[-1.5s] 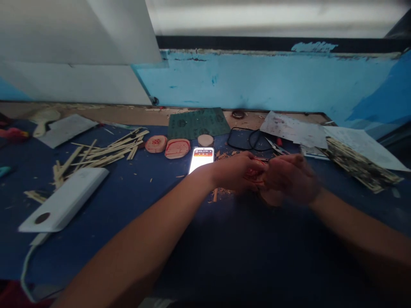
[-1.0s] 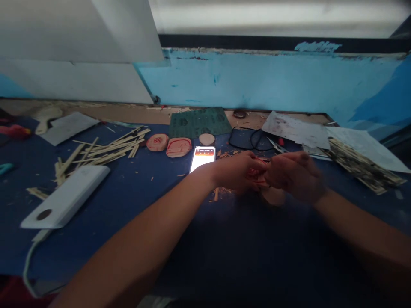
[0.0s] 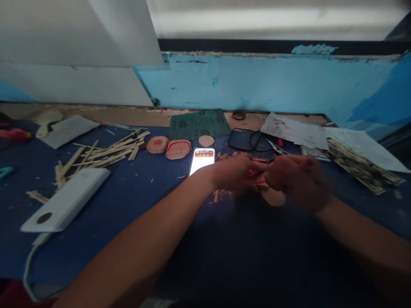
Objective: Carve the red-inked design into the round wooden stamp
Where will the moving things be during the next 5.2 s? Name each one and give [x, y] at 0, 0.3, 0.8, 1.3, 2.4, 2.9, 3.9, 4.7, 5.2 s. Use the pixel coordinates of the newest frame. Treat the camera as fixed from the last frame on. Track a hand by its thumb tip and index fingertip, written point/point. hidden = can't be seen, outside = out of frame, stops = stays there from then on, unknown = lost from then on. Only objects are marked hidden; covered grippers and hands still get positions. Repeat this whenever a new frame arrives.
right hand: [270, 159]/[286, 185] [267, 161]/[281, 188] [268, 160]/[282, 188] [266, 161]/[278, 187] [270, 156]/[287, 181] [270, 156]/[288, 182] [265, 163]/[279, 189] [269, 160]/[282, 187] [270, 154]/[286, 182]

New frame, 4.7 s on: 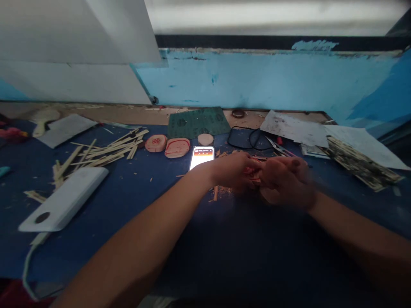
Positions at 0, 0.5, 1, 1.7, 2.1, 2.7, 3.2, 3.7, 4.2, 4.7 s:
thin carving knife: hidden hidden [267, 163] [267, 164] [267, 164] hidden hidden [269, 178] stops
left hand: [256, 188]/[263, 181] [259, 189]/[263, 182] [210, 142]/[204, 141] [210, 154]/[201, 146] [213, 138]/[203, 144] [265, 186]/[262, 172] [266, 188]/[256, 172] [263, 183]/[260, 180] [264, 185]/[261, 179] [263, 189]/[262, 181]
right hand: [268, 159]/[281, 186] [269, 154]/[286, 181] [280, 149]/[293, 179] [279, 150]/[293, 181] [279, 150]/[291, 182] [278, 154]/[290, 183] [281, 154]/[290, 182] [297, 150]/[298, 171] [303, 145]/[305, 184] [300, 158]/[300, 187]

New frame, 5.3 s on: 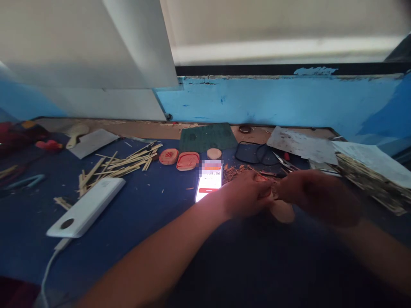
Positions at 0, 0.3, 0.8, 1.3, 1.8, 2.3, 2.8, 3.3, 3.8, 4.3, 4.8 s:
round wooden stamp with red design: [262, 186] [262, 187] [264, 187] [266, 188] stops
thin carving knife: [277, 197] [280, 197] [282, 197] [286, 200] [279, 205] stops
left hand: [273, 202]/[272, 198] [277, 208]/[278, 198] [275, 207]/[277, 200] [275, 209]/[280, 198] [278, 209]/[281, 199] [276, 210]/[277, 195] [277, 209]/[276, 197] [276, 209]/[275, 197] [276, 203]/[255, 167] [276, 210]/[273, 174] [275, 206]/[278, 204]
right hand: [304, 168]/[315, 207] [312, 168]/[324, 207] [309, 169]/[315, 205] [312, 176]/[322, 215] [302, 187]/[316, 221] [294, 182]/[308, 216] [293, 182]/[309, 217] [291, 181]/[306, 214] [289, 186]/[302, 219] [289, 183]/[304, 216] [294, 181]/[306, 212]

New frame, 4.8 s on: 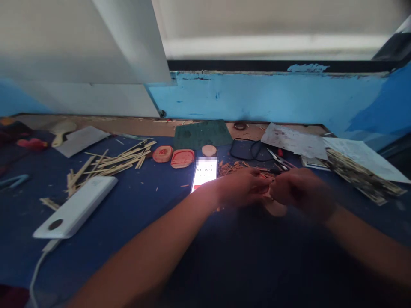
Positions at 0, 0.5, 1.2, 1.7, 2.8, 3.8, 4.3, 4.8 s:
right hand: [286, 176]/[297, 205] [281, 176]/[295, 204] [280, 178]/[294, 203] [278, 179]/[292, 206] [274, 174]/[291, 204] [273, 174]/[291, 203] [283, 166]/[298, 199] [271, 176]/[289, 204]

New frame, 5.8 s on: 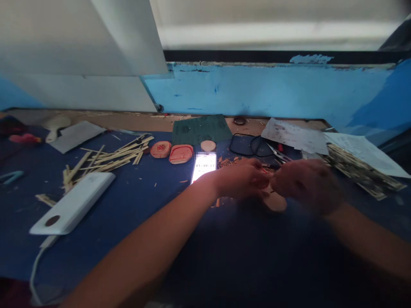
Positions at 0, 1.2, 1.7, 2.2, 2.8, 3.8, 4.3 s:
thin carving knife: hidden hidden hidden [271, 189] [275, 177] [284, 172] [276, 176]
left hand: [265, 197]/[264, 193] [265, 196]/[265, 192] [265, 196]/[267, 192] [264, 195]/[267, 193] [265, 197]/[269, 191] [259, 202]/[262, 168] [261, 197]/[262, 169]

